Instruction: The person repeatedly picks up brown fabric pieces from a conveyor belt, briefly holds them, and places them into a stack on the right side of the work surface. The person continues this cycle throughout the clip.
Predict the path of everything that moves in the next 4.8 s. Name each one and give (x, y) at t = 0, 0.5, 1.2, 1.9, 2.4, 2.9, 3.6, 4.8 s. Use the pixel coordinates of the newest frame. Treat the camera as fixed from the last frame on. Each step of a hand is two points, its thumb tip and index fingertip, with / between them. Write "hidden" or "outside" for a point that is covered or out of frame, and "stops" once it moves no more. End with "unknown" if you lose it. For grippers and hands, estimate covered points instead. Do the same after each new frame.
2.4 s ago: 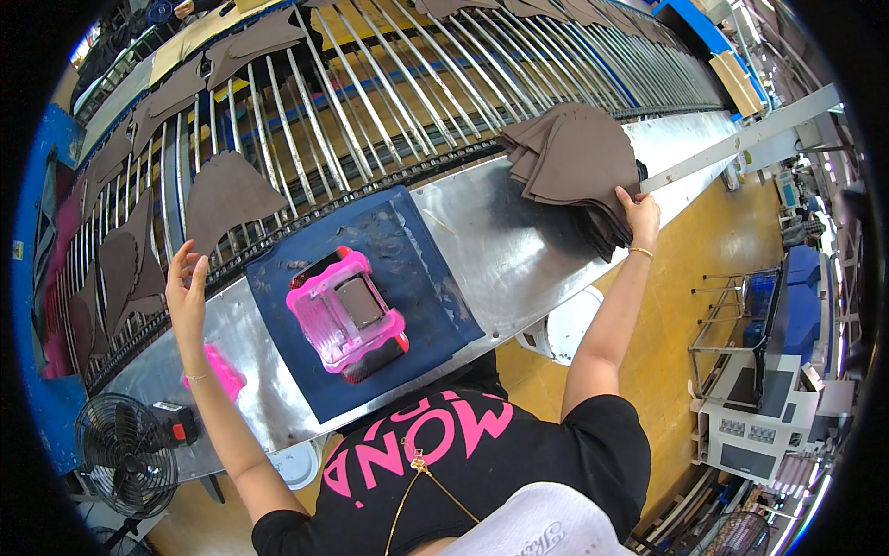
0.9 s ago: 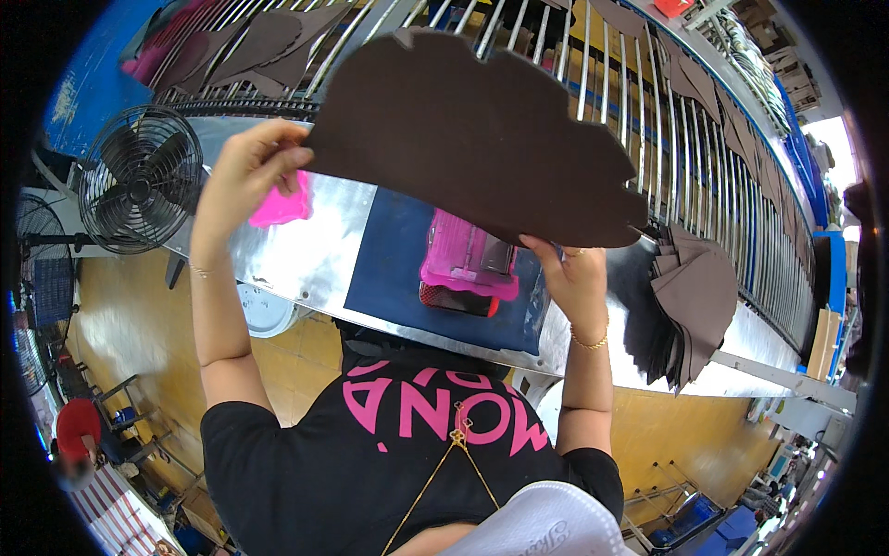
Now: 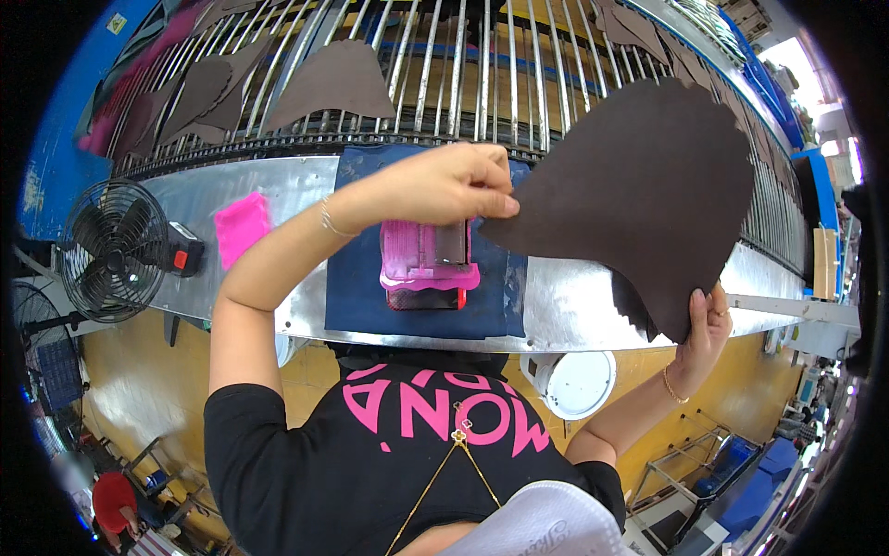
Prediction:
brown fabric piece: (646, 188) (527, 136) outside (348, 57) stops
brown fabric piece: (693, 238) (693, 238) (693, 238) (693, 238) (695, 251) (722, 212) (410, 88) (652, 160)
left hand: (508, 215)/(488, 210) (440, 101)/(448, 105) (272, 13)/(271, 2) (297, 61)/(289, 61) (270, 75)/(265, 68) (387, 100)/(390, 71) (227, 154)/(225, 145) (524, 184)/(492, 191)
right hand: (696, 290)/(700, 273) (635, 220)/(620, 193) (687, 216)/(672, 198) (703, 302)/(708, 301) (686, 290)/(699, 307) (741, 296)/(745, 289) (453, 225)/(462, 213) (698, 271)/(699, 247)

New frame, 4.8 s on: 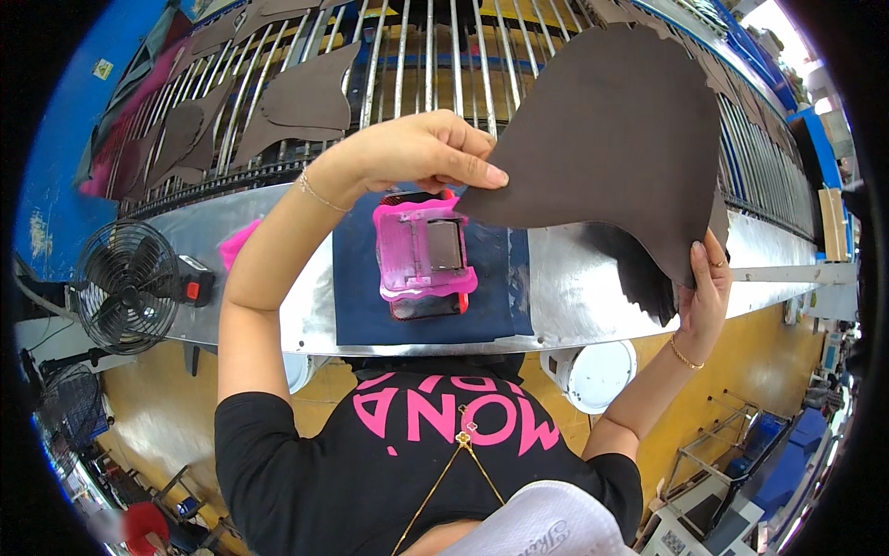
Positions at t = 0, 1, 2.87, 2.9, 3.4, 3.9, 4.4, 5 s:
brown fabric piece: (621, 139) (352, 47) (261, 92) stops
brown fabric piece: (667, 224) (667, 224) (555, 92) (523, 86) (377, 151) (563, 223) (631, 151) (436, 13)
left hand: (503, 183)/(473, 194) (254, 26)/(256, 16) (368, 131)/(377, 115) (339, 130)/(349, 117) (245, 225)/(244, 217) (398, 226)/(398, 214) (489, 177)/(467, 176) (310, 57)/(296, 51)
right hand: (699, 247)/(697, 222) (685, 161)/(664, 144) (595, 220)/(618, 189) (568, 221)/(586, 191) (478, 231)/(472, 224) (591, 259)/(592, 253) (687, 268)/(688, 261) (612, 123)/(610, 86)

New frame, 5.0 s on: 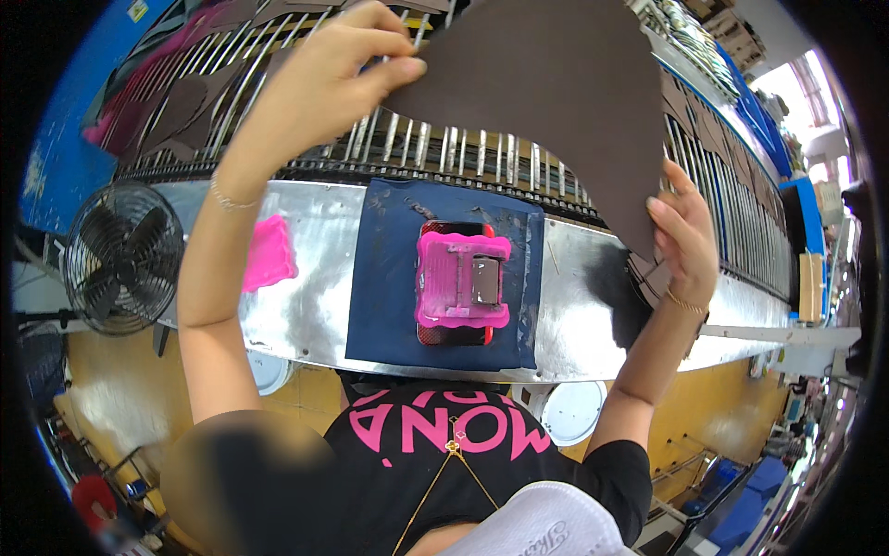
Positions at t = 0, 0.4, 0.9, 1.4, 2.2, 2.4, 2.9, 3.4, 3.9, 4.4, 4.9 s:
brown fabric piece: (556, 76) (470, 42) (446, 50) (344, 28) (265, 86) (259, 98) stops
left hand: (414, 70)/(395, 57) (315, 12)/(301, 1) (283, 13)/(274, 1) (252, 91)/(215, 57) (265, 201)/(241, 185) (293, 209)/(275, 186) (439, 329)/(433, 234) (440, 323)/(440, 236) stops
right hand: (652, 200)/(652, 164) (577, 148)/(565, 116) (570, 84)/(559, 85) (415, 28)/(429, 14) (280, 90)/(301, 88) (289, 82)/(299, 79) (496, 333)/(519, 304) (485, 336)/(504, 312) stops

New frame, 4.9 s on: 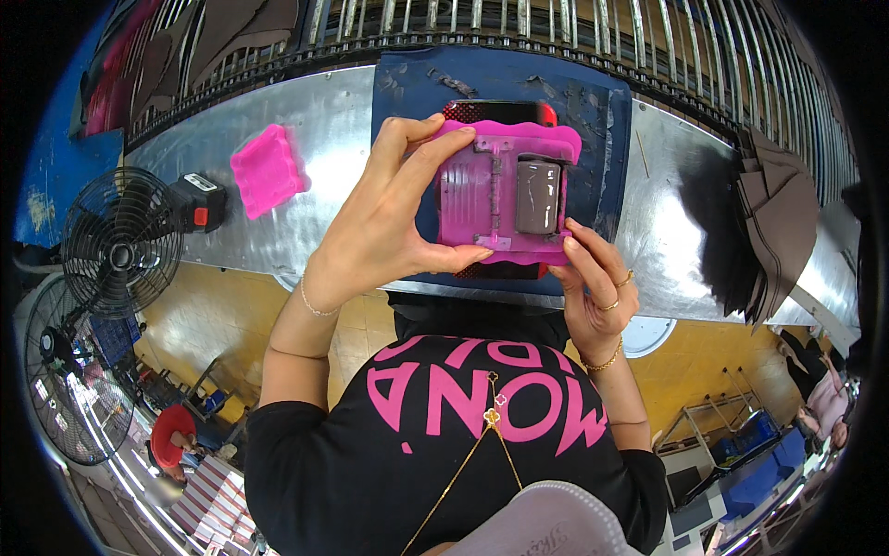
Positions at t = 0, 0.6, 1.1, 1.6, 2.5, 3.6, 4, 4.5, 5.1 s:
brown fabric piece: (785, 220) (794, 233) (795, 229) hidden (583, 153) (679, 0) outside outside outside
left hand: (477, 249)/(474, 133) (433, 212)/(390, 93) (330, 103)/(329, 127) (475, 68)/outside (355, 159)/(354, 148) (381, 0)/(401, 6) (239, 31)/(230, 56) (137, 106)/(143, 73) (206, 135)/(196, 102)
right hand: (552, 263)/(567, 239) (792, 286)/(786, 302) (802, 294)/(806, 297) (826, 270)/(838, 258) (651, 203)/(649, 195) (781, 169)/(767, 121) (733, 72)/(694, 19) outside outside

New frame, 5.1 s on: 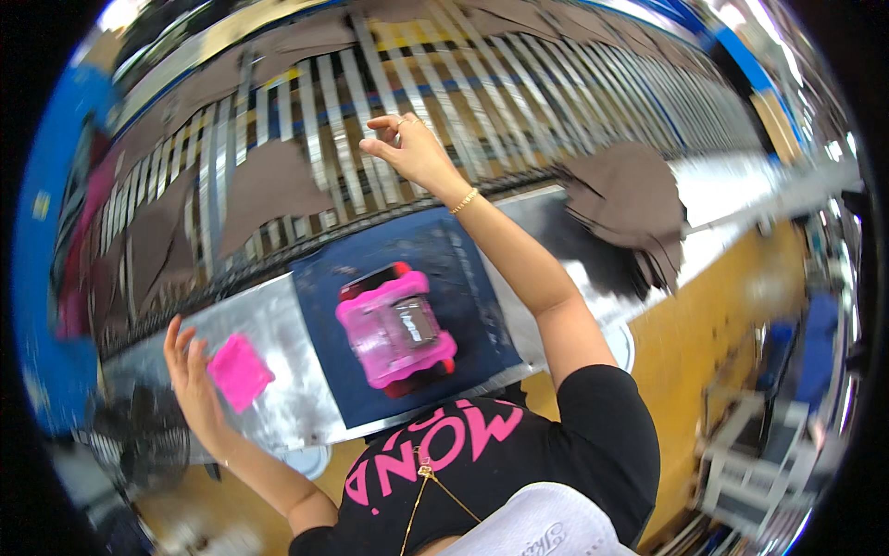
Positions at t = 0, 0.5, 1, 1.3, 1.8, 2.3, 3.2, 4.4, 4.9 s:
brown fabric piece: (636, 195) (643, 200) (593, 108) (318, 212) (373, 271) (561, 257) (269, 145) hidden (221, 239)
brown fabric piece: hidden hidden hidden (616, 230) (616, 230) (616, 230) (645, 201) (329, 208) (360, 274)
left hand: (195, 343)/(178, 319) (234, 294)/(222, 267) (307, 277)/(274, 220) (215, 326)/(217, 312) (281, 347)/(279, 346) (415, 311)/(409, 302) (227, 165)/(227, 165) (187, 317)/(186, 299) (280, 352)/(278, 345)
right hand: (370, 147)/(383, 127) (673, 240)/(689, 245) (643, 217)/(653, 193) (428, 286)/(430, 260) (484, 287)/(474, 283) (609, 273)/(610, 272) (669, 227)/(686, 231) (422, 286)/(430, 271) (476, 287)/(470, 283)

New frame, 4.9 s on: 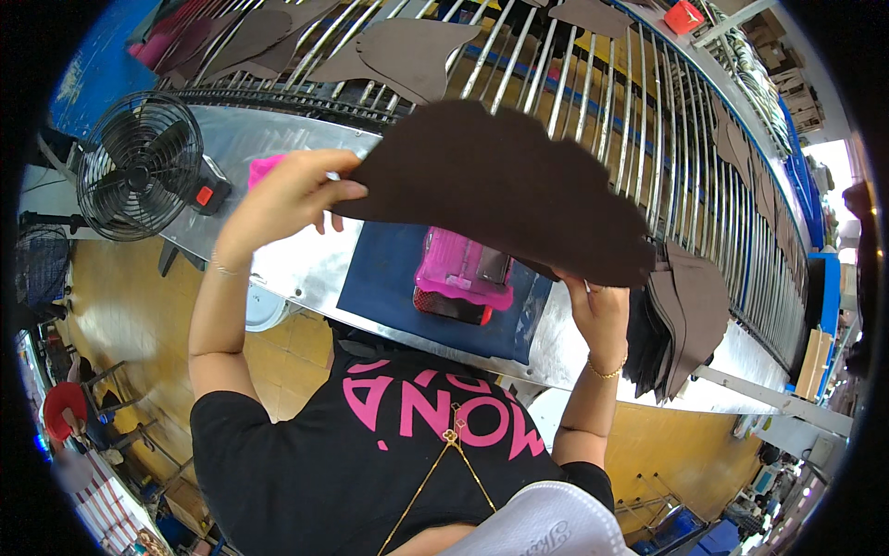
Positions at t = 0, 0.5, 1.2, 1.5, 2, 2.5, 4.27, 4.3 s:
brown fabric piece: (493, 181) (613, 321) (619, 82) (429, 8) (401, 28) (377, 23) stops
brown fabric piece: (702, 306) (702, 306) (702, 306) (702, 306) (715, 315) (683, 148) (667, 264) (661, 256)
left hand: (356, 189)/(358, 182) (499, 263)/(509, 254) (544, 47)/(540, 38) (392, 32)/(382, 26) (370, 43)/(357, 48) (476, 105)/(487, 80) (613, 238)/(632, 215) (611, 229)/(625, 209)
right hand: (561, 271)/(561, 264) (654, 354)/(655, 347) (757, 306)/(779, 298) (703, 350)/(706, 365) (704, 365)/(716, 368) (686, 268)/(699, 276) (732, 291)/(727, 264) (729, 280)/(724, 254)

